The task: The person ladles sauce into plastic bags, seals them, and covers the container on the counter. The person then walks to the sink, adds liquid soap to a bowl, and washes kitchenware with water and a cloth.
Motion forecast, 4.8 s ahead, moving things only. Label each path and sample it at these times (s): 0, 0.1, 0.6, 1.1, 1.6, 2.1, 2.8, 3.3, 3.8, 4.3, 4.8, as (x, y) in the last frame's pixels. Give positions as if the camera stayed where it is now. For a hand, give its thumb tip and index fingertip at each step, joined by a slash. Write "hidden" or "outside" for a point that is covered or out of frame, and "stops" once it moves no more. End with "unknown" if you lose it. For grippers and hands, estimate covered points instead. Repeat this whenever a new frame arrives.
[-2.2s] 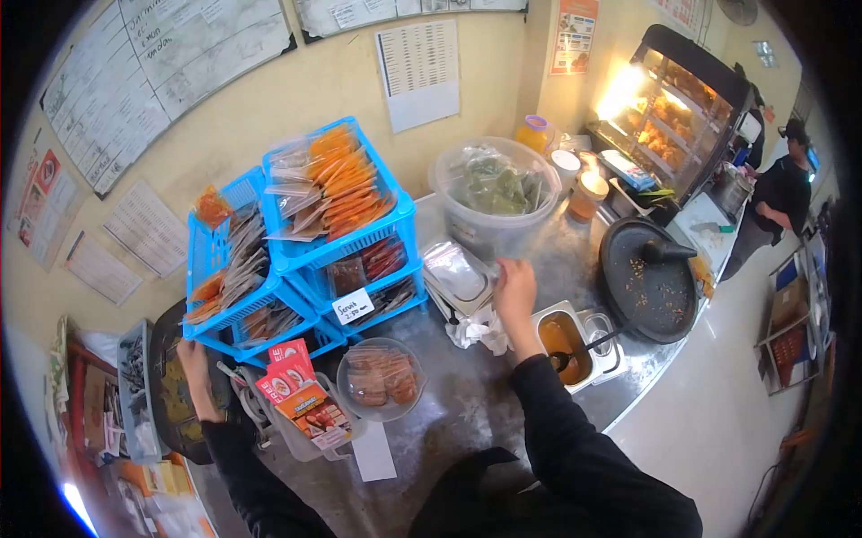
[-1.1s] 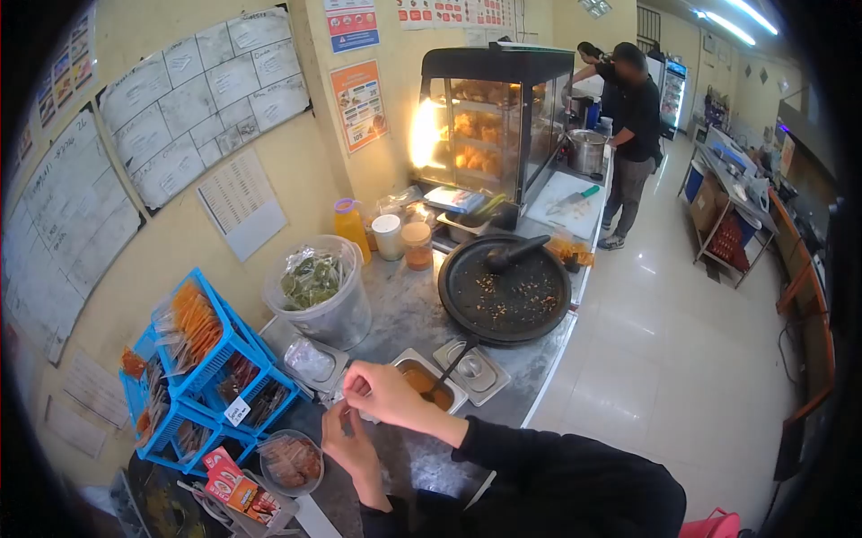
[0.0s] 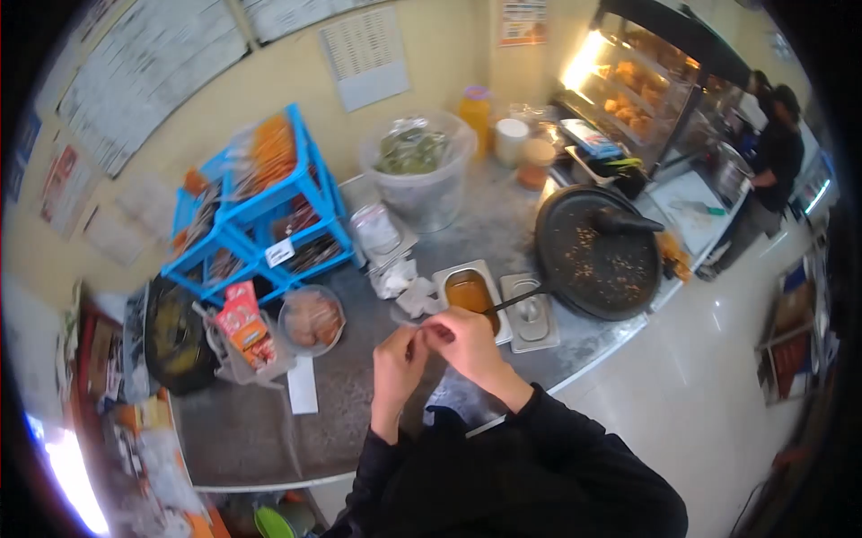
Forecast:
small clear plastic sauce bag: (415, 327) (424, 330) (460, 352) (438, 363) (422, 365) (414, 349) (413, 323) (468, 293) (468, 288) (463, 288) (459, 300)
black ladle: (512, 301) (512, 301) (512, 301) (512, 301) (492, 299) (502, 303) (509, 303) (528, 244) (526, 244) (530, 249) (544, 288)
left hand: (421, 336)/(416, 341) (425, 337)/(417, 342) (467, 364)/(457, 319) (450, 369)/(434, 346) (434, 372)/(413, 349) (427, 361)/(408, 333) (424, 332)/(407, 302) (475, 299)/(467, 268) (471, 304)/(467, 266) (463, 302)/(462, 265) (462, 303)/(458, 256)
right hand: (430, 334)/(430, 321) (436, 322)/(438, 312) (464, 354)/(461, 346) (519, 304)/(522, 298) (500, 292)/(499, 292) (526, 288)/(519, 294) (538, 292)/(530, 295) (571, 231)/(560, 231) (570, 229)/(558, 237) (572, 238)/(560, 235) (572, 288)/(566, 291)

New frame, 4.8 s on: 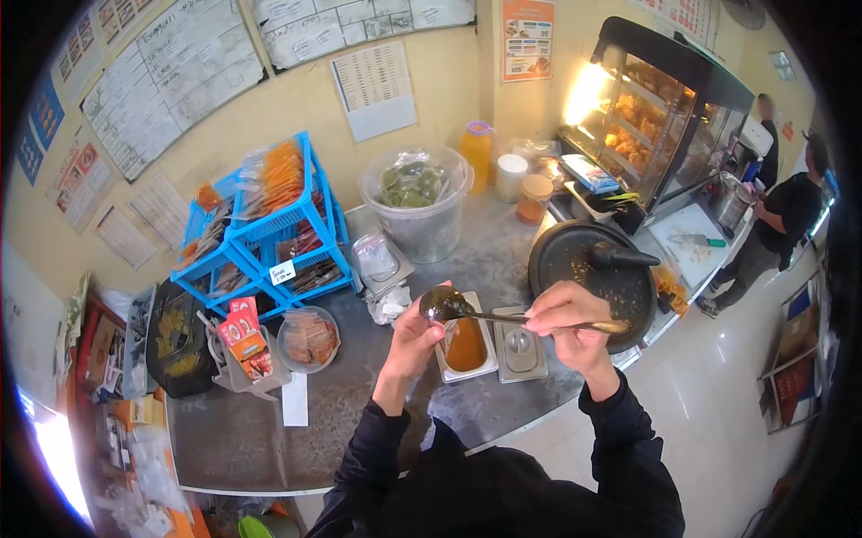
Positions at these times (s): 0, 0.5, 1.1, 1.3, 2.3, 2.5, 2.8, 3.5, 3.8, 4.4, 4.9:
black ladle: (509, 317) (515, 316) (527, 297) (499, 332) stops
left hand: (441, 329)/(443, 286) (449, 330)/(452, 284) (434, 329)/(433, 289) (424, 337)/(421, 297) (464, 334)/(441, 309) (459, 334)/(435, 304) (440, 333)/(443, 326) (424, 318)/(428, 314) (428, 316)/(432, 313) stops
right hand: (539, 319)/(532, 322) (556, 321)/(550, 324) (564, 306)/(550, 302) (520, 327)/(518, 327) (469, 352)/(477, 338) (464, 349)/(468, 341) (469, 347)/(464, 342) (453, 328)/(453, 316) (447, 338)/(450, 314) (452, 322)/(451, 316) (456, 323)/(455, 313)

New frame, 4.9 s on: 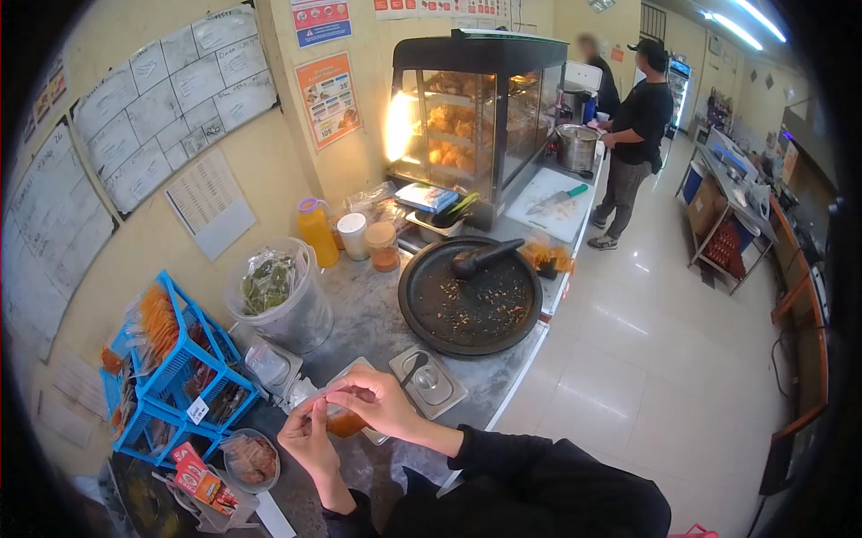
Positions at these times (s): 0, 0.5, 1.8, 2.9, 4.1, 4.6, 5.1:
small clear plastic sauce bag: (338, 414) (341, 414) (335, 450) (252, 506) (283, 473) stops
crumpled white tissue: hidden hidden (324, 408) (324, 408) (320, 454) (334, 456) (312, 451)
left hand: (318, 401)/(320, 397) (319, 409)/(323, 402) (295, 454)/(289, 439) (221, 508)/(199, 490) (287, 486)/(264, 462) (336, 482)/(325, 459) (288, 499)/(291, 470)
right hand: (335, 399)/(331, 391) (338, 403)/(334, 396) (321, 439)/(318, 438) (228, 495)/(223, 484) (321, 457)/(317, 452) (336, 465)/(327, 459) (327, 459)/(318, 450)

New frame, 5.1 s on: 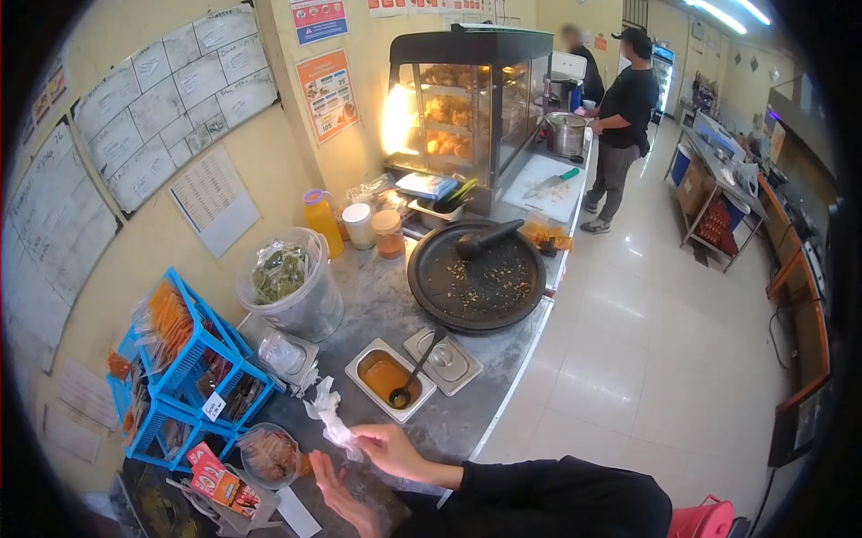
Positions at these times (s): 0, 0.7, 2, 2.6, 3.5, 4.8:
crumpled white tissue: (339, 433) (359, 440) (358, 459) (342, 446) (313, 378) (350, 445)
left hand: (321, 483)/(320, 455) (334, 502)/(335, 465) (352, 494)/(351, 459) (345, 503)/(355, 463) (295, 513)/(299, 486) (318, 520)/(303, 479)
right hand: (356, 438)/(347, 430) (362, 451)/(352, 436) (356, 468)/(349, 460) (340, 455)/(333, 451) (317, 408)/(305, 379) (360, 464)/(341, 456)

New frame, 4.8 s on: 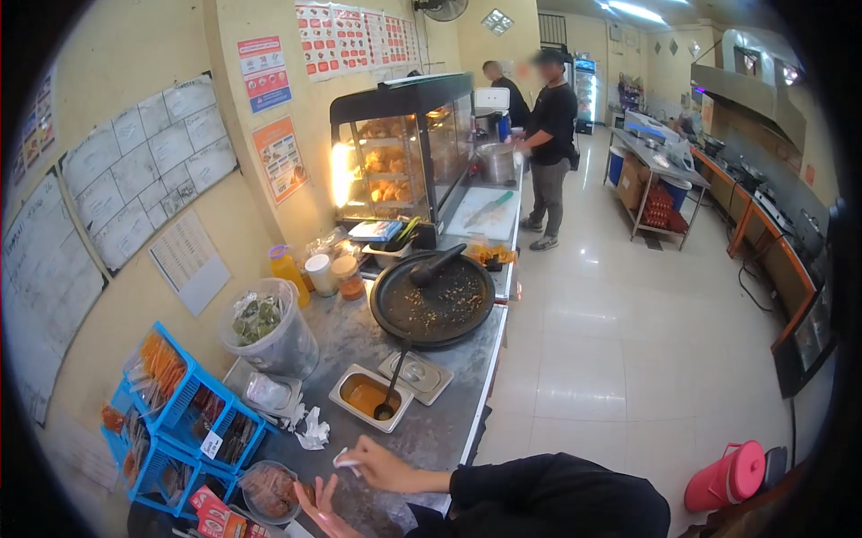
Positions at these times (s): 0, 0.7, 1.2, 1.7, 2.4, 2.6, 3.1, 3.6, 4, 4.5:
small clear plastic sauce bag: (307, 495) (307, 495) (307, 495) (302, 505) (261, 502) (240, 502) (202, 482) (207, 483) (209, 482) (191, 483)
crumpled white tissue: (345, 460) (332, 442) (336, 412) stops
left hand: (325, 513)/(305, 481) (376, 528)/(366, 516) (308, 523)/(309, 523) (299, 509)/(297, 511) (148, 517)/(150, 515) (156, 494)/(150, 487) (167, 492)/(154, 475) (168, 487)/(159, 475) (156, 483)/(147, 473) (158, 490)/(151, 481)
right hand: (357, 469)/(338, 462) (337, 450)/(329, 439) (320, 468)/(303, 459) (305, 498)/(301, 494) (239, 499)/(239, 495) (216, 496)/(216, 494) (182, 478)/(184, 476) (185, 480)/(187, 478) (187, 478)/(189, 475) (175, 468)/(174, 464)

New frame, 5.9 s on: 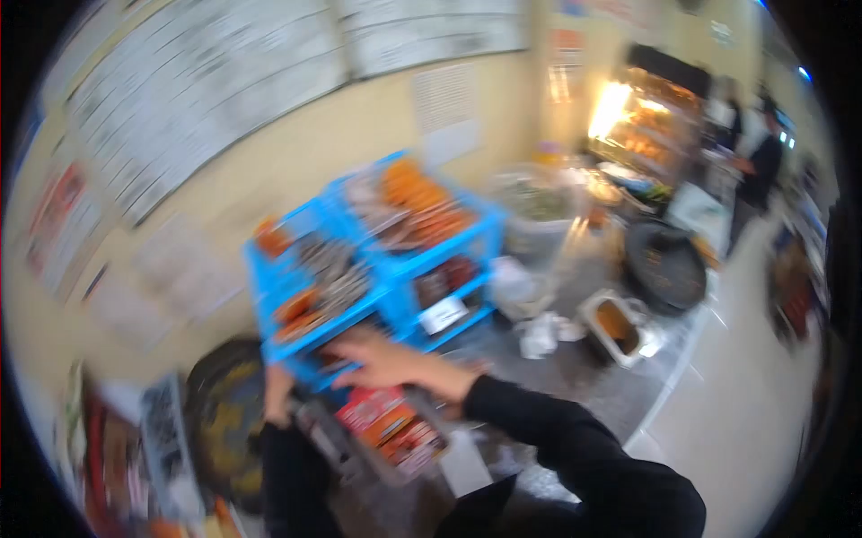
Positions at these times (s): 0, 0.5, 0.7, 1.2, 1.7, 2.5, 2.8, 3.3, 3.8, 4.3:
crumpled white tissue: (568, 330) (568, 330) (568, 330) (568, 330) (568, 330) (595, 385) (603, 397) (598, 406) (584, 383) (574, 333)
left hand: (300, 344)/(297, 328) (306, 335)/(302, 320) (306, 336)/(303, 321) (308, 329)/(305, 316) (301, 358)/(296, 351) (496, 445)/(521, 411) (544, 441)/(571, 405) (597, 444)/(600, 411) (593, 403)/(586, 385) (520, 284)/(515, 282)
right hand: (342, 383)/(327, 349) (335, 357)/(331, 352) (330, 351)/(323, 342) (337, 363)/(328, 352) (420, 413)/(414, 395) (606, 399)/(608, 377) (616, 421)/(618, 400) (599, 413)/(597, 407) (586, 387)/(584, 377) (573, 361)/(580, 324)

